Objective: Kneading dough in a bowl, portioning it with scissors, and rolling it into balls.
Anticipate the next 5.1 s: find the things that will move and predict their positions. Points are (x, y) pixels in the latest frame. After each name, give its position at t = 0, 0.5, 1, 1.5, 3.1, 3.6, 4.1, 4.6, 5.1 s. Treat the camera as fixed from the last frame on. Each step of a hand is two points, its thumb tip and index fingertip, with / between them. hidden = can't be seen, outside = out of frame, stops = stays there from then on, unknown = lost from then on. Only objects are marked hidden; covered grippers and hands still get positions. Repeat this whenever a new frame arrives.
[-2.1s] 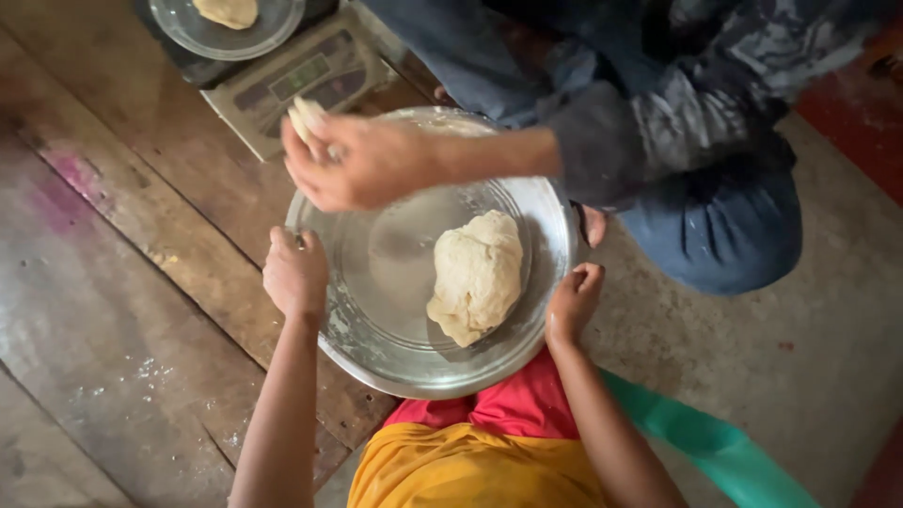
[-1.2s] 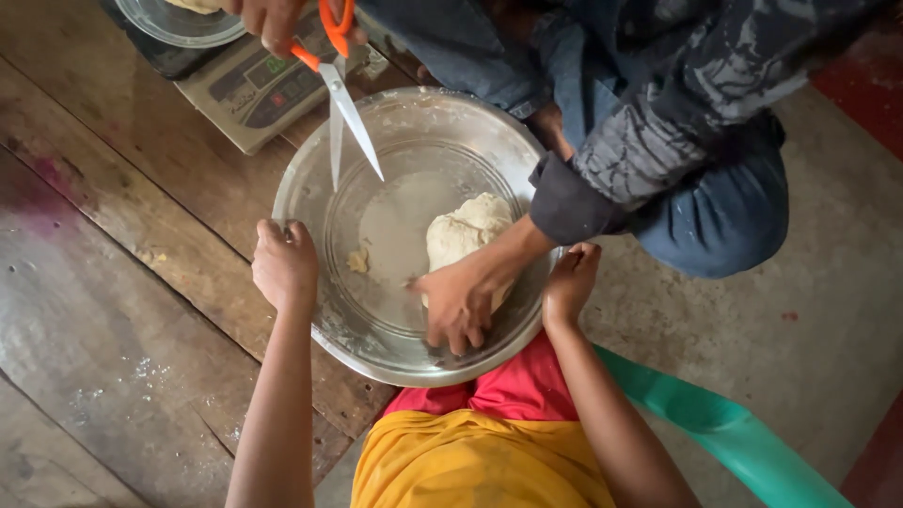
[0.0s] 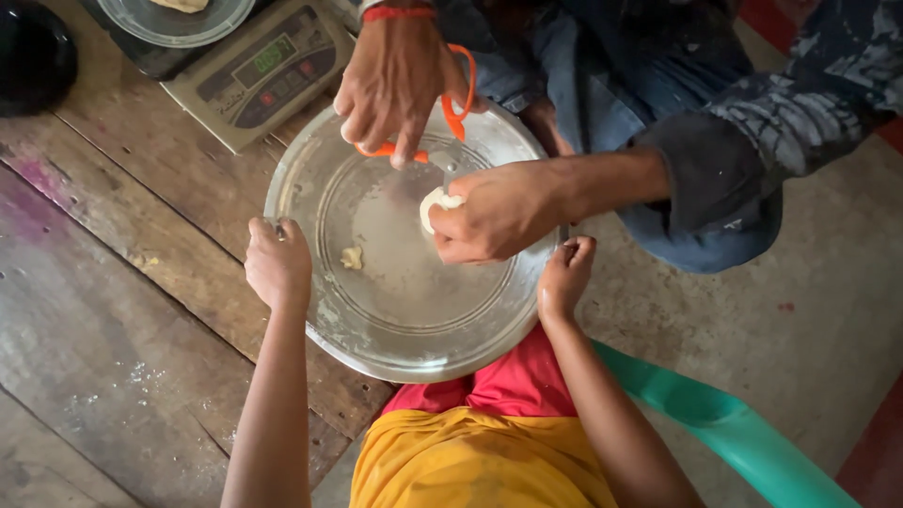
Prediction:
right hand: (566, 244)/(567, 243) (551, 265)/(551, 267) (526, 266)/(518, 302) (554, 233)/(570, 238) (568, 239)/(569, 237) (487, 225)/(447, 217) (519, 233)/(479, 224) (511, 244)/(475, 234) (531, 226)/(505, 208)

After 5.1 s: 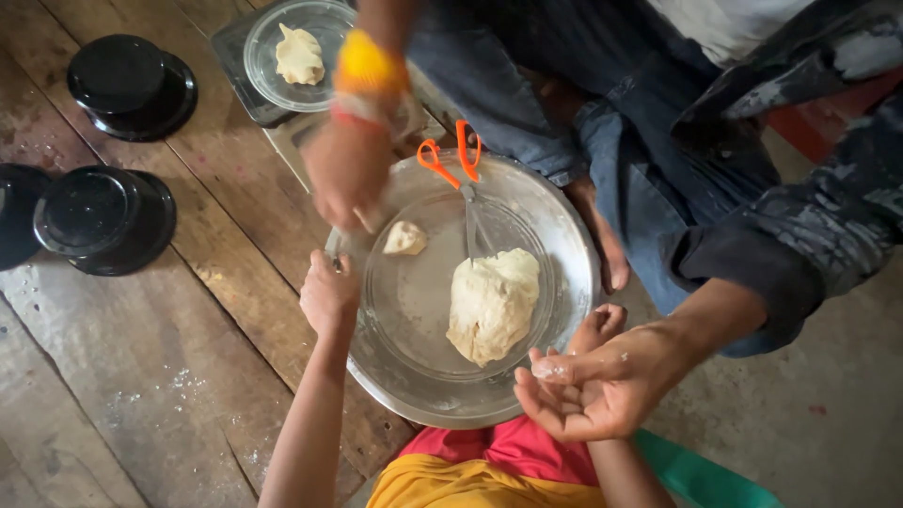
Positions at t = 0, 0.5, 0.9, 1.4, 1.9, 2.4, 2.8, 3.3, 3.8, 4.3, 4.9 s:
right hand: (578, 300)/(558, 281) (584, 264)/(578, 233) (588, 251)/(592, 217) (598, 239)/(615, 197) (614, 219)/(643, 170) (631, 197)/(668, 148) (632, 198)/(670, 156) (609, 235)/(638, 209) (602, 319)/(615, 311) (608, 322)/(612, 315) (595, 314)/(624, 309)

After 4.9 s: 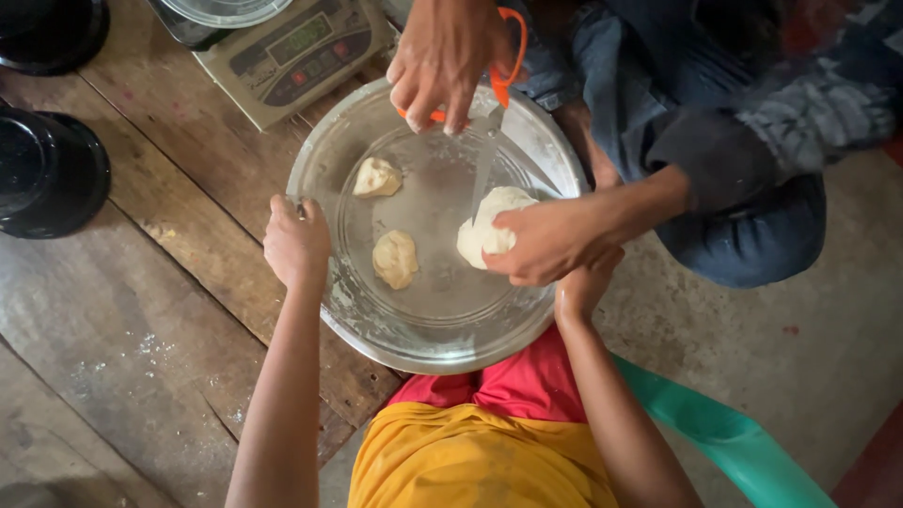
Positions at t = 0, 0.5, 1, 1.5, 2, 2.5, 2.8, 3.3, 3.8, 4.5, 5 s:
right hand: (576, 241)/(605, 234) (562, 246)/(574, 242) (557, 243)/(573, 239) (562, 246)/(575, 242) (583, 238)/(586, 231) (572, 241)/(580, 234) (574, 244)/(580, 240) (572, 244)/(575, 244) (582, 235)/(582, 232) (581, 235)/(579, 234) (530, 252)/(524, 260)

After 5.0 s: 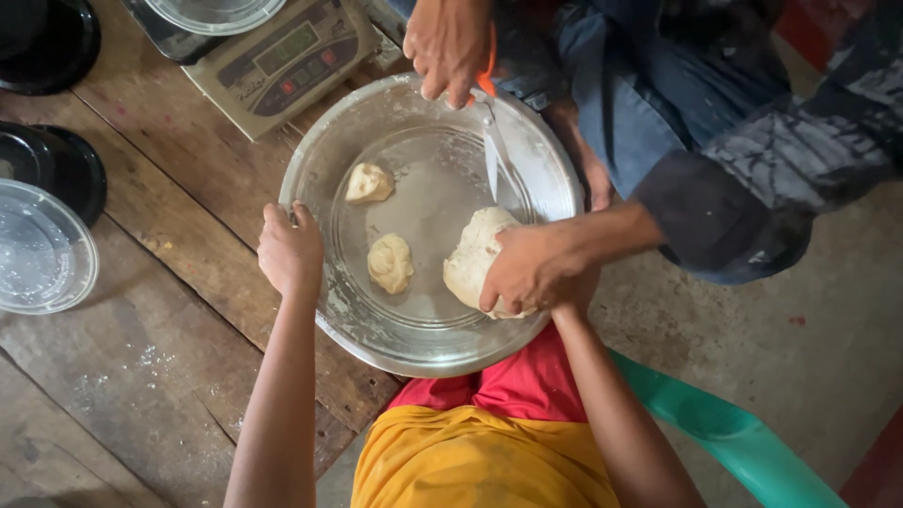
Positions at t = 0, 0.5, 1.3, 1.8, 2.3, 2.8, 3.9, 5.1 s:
right hand: (529, 252)/(523, 261) (577, 239)/(588, 229) (578, 233)/(582, 224) (578, 232)/(579, 225) (577, 233)/(577, 228) (578, 234)/(578, 228) (565, 244)/(565, 245) (576, 231)/(578, 224)

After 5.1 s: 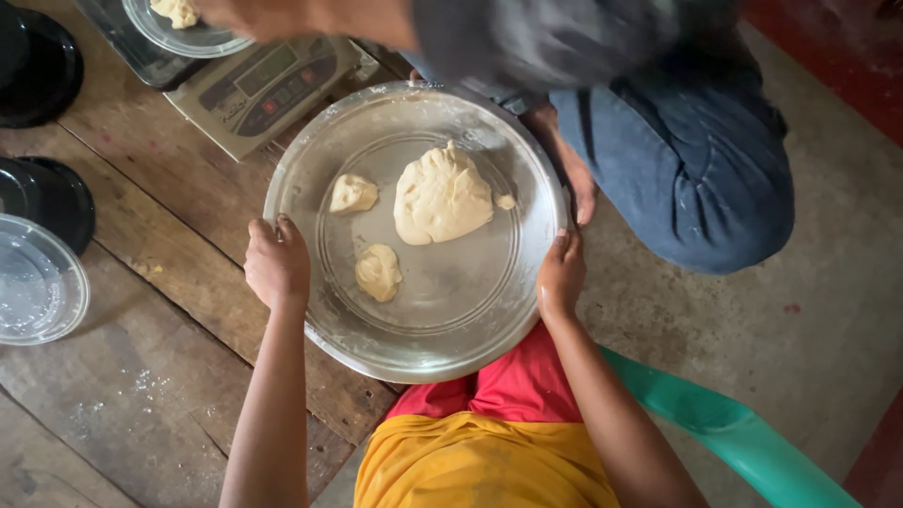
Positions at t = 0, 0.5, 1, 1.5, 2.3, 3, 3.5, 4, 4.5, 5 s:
small dough ball: (175, 11) (175, 11) (175, 11) (175, 11) (450, 296) (434, 355) (439, 336) (470, 350) (462, 346) (466, 361)
left hand: (283, 217)/(273, 235) (283, 217)/(274, 237) (283, 218)/(272, 235) (283, 219)/(271, 237) (288, 227)/(263, 224) (401, 314)/(431, 284) (405, 339)/(413, 281) (427, 393)/(427, 283) (407, 436)/(406, 294) (438, 375)/(421, 304)
right hand: (562, 231)/(565, 224) (562, 231)/(565, 225) (548, 247)/(559, 233) (562, 232)/(567, 222) (449, 294)/(474, 255) (412, 340)/(404, 279) (462, 336)/(414, 273) (519, 339)/(455, 245) (517, 358)/(463, 252) (530, 349)/(473, 254)

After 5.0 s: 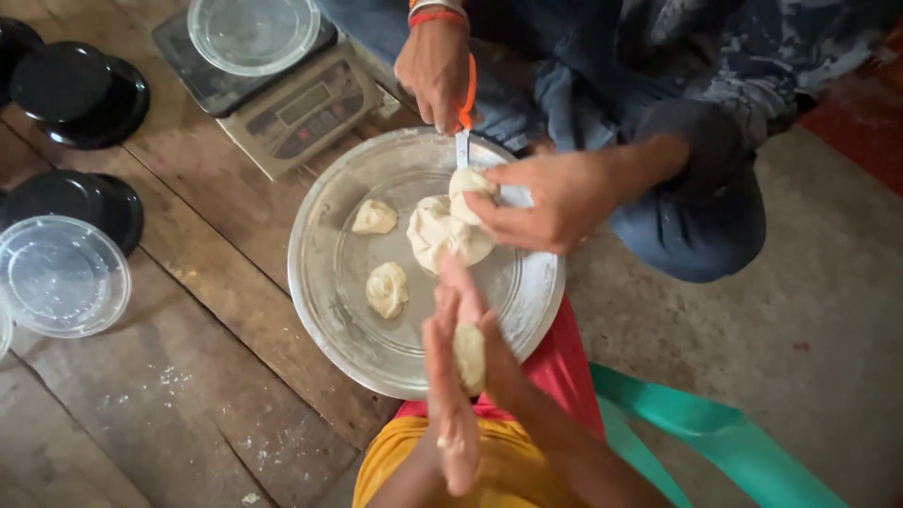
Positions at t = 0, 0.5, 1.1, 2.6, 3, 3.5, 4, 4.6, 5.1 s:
small dough ball: (470, 357) (513, 393) (506, 345) (462, 368) (490, 370) (467, 370) (495, 364) (476, 377) (478, 308)
left hand: (443, 356)/(433, 297) (484, 408)/(483, 299) (412, 311)/(455, 281) (436, 393)/(434, 292) (493, 443)/(487, 335) (412, 406)/(393, 270) (458, 389)/(435, 282) (470, 390)/(426, 290) (460, 331)/(444, 279)
right hand: (526, 326)/(482, 249) (490, 342)/(468, 274) (460, 328)/(476, 333) (521, 363)/(456, 300) (540, 343)/(480, 280) (554, 377)/(466, 314) (570, 360)/(482, 290) (497, 335)/(456, 336) (515, 324)/(466, 276)

